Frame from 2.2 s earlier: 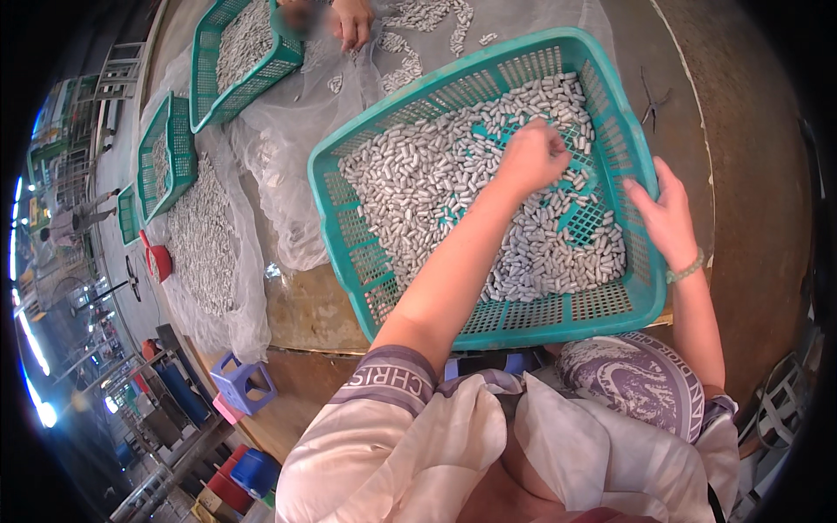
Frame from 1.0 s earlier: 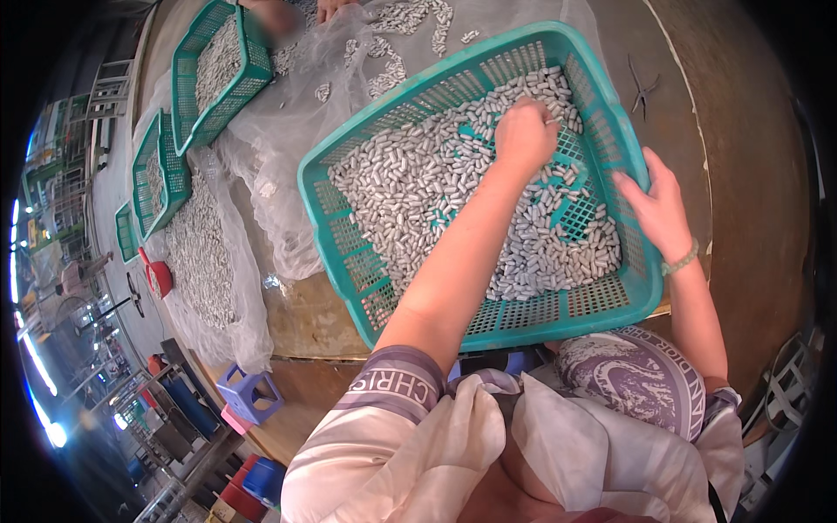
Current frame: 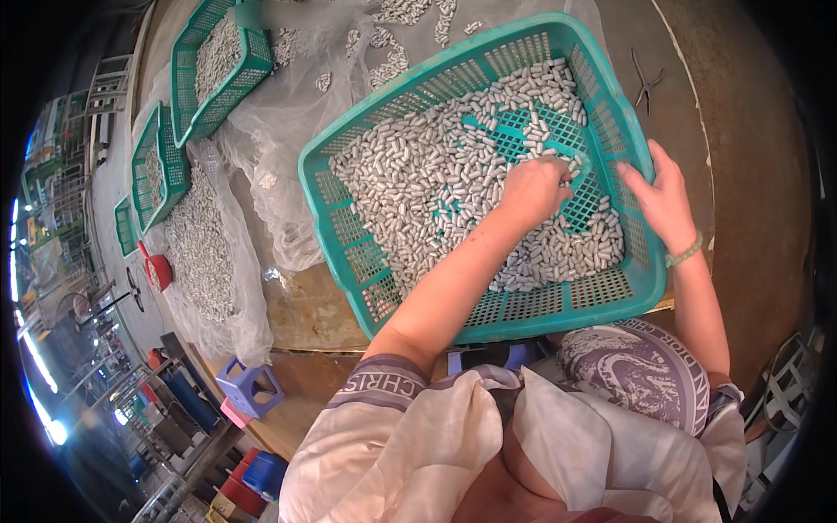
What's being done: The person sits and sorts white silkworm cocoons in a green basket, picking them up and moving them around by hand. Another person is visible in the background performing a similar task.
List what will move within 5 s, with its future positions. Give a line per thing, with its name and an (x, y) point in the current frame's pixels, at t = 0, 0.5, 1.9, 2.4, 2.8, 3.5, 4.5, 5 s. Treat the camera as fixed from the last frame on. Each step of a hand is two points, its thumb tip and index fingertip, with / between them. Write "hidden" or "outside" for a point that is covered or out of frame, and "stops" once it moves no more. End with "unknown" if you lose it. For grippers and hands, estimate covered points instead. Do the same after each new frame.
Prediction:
green plastic basket: (484, 183) (484, 185) (481, 189) (484, 186) (480, 188) (480, 191) (477, 199) (478, 200)
pile of white silkworm cocoons: (471, 184) (472, 187) (472, 190) (473, 189) (471, 189) (475, 193) (472, 200) (472, 203)
left hand: (564, 189)/(560, 181) (525, 96)/(526, 85) (539, 99)/(535, 94) (524, 118)/(520, 112) (531, 125)/(521, 119) (545, 95)/(538, 93) (516, 178)/(510, 144) (452, 179)/(441, 152)

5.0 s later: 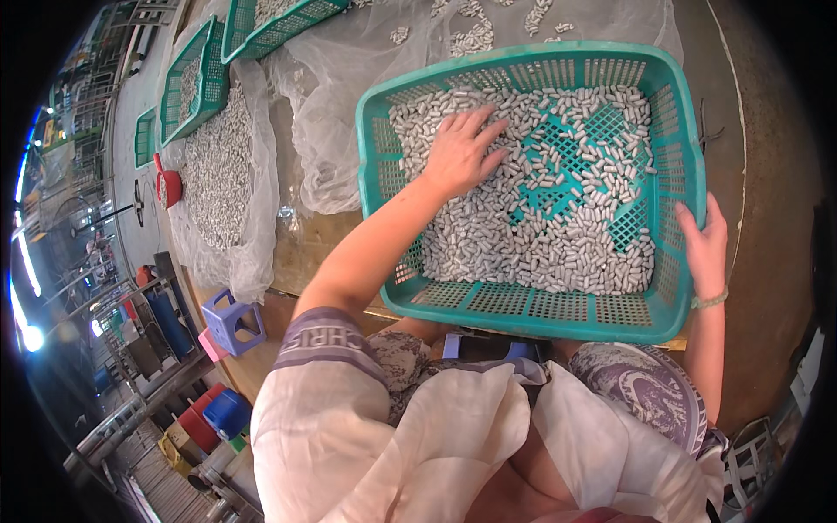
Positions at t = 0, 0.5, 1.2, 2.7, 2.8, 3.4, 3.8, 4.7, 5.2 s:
left hand: (510, 164)/(507, 135) (496, 248)/(498, 232) (517, 145)/(510, 141) (512, 224)/(518, 221) (512, 223)/(515, 221) (524, 188)/(526, 185) (552, 158)/(546, 148) (562, 142)/(559, 139) (569, 134)/(578, 129)

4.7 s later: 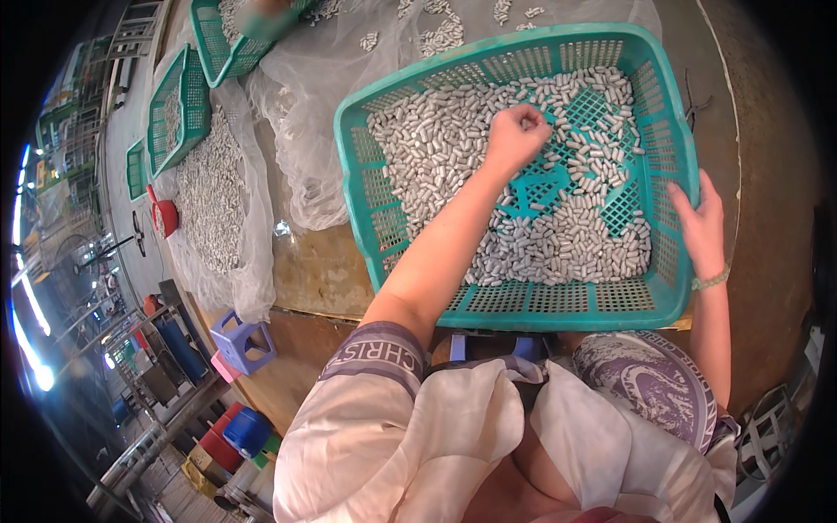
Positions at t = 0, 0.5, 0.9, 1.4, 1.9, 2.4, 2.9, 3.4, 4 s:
left hand: (546, 130)/(543, 128) (552, 121)/(561, 115) (559, 98)/(556, 91) (583, 105)/(574, 100) (583, 105)/(574, 101) (588, 108)/(578, 102) (601, 104)/(603, 101) (599, 99)/(598, 100) (629, 123)/(629, 116)

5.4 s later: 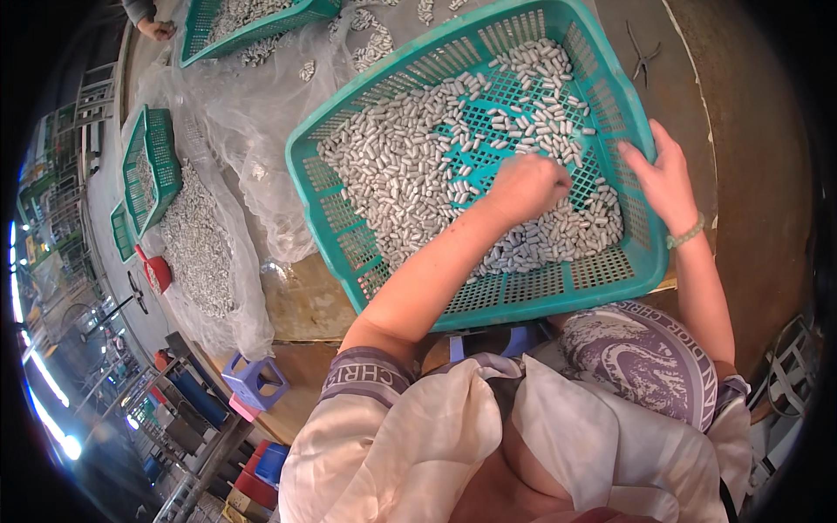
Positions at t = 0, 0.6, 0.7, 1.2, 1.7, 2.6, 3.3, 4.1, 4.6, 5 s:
green plastic basket: (480, 165) (475, 169) (474, 170) (470, 181) (475, 182) stops
pile of white silkworm cocoons: (467, 167) (465, 175) (465, 175) (458, 186) (469, 184) (469, 186) (472, 184) (477, 187) stops
left hand: (560, 199)/(565, 192) (433, 69)/(431, 64) (369, 46)/(367, 40) (396, 112)/(385, 100) (521, 211)/(520, 180) (430, 153)/(401, 123) (424, 144)/(387, 124) (480, 138)/(456, 113) (396, 133)/(388, 128) (438, 114)/(430, 111)

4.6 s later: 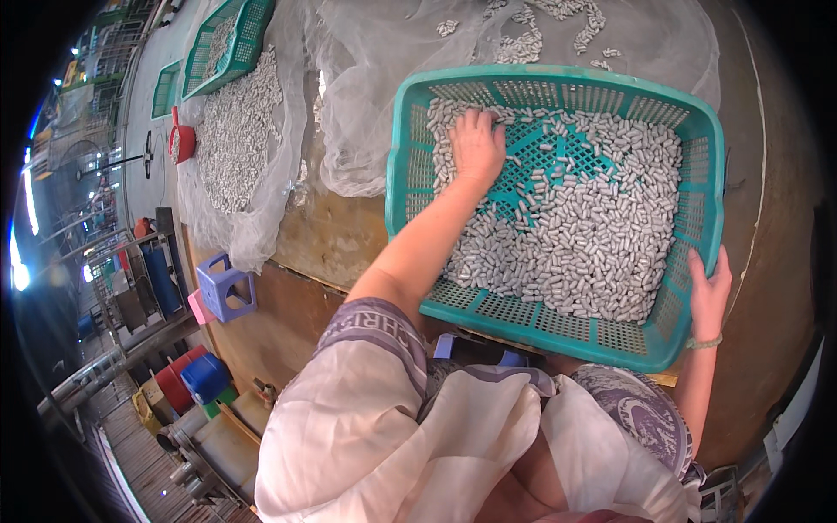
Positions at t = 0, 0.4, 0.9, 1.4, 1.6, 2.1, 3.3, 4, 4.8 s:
left hand: (504, 128)/(499, 119) (548, 133)/(543, 126) (551, 132)/(550, 126) (568, 131)/(566, 122) (552, 122)/(549, 119) (558, 125)/(554, 122) (537, 114)/(541, 115) (549, 115)/(552, 115) (584, 134)/(579, 127)

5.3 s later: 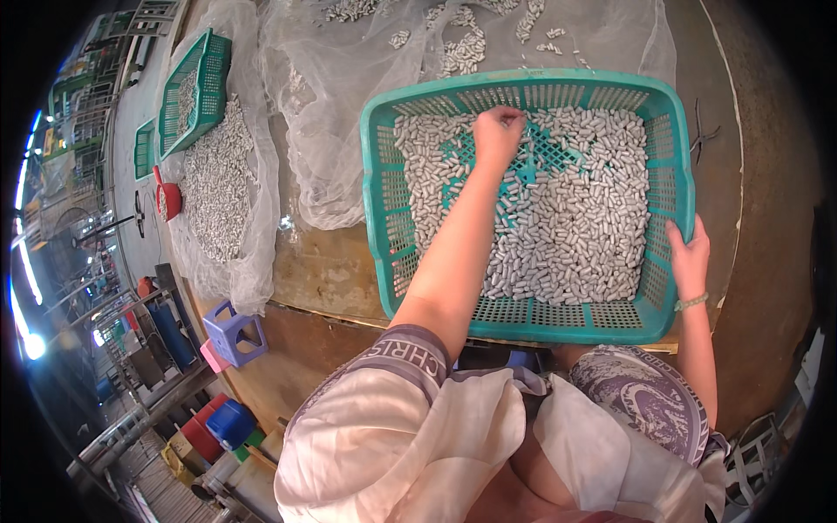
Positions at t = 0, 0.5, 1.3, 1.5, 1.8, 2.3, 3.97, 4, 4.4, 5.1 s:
left hand: (521, 120)/(517, 115) (533, 130)/(529, 121) (517, 120)/(515, 121) (525, 117)/(524, 112) (547, 130)/(540, 118) (538, 141)/(528, 130) (530, 163)/(513, 143) (522, 153)/(503, 134) (502, 143)/(487, 130) (523, 147)/(521, 139)

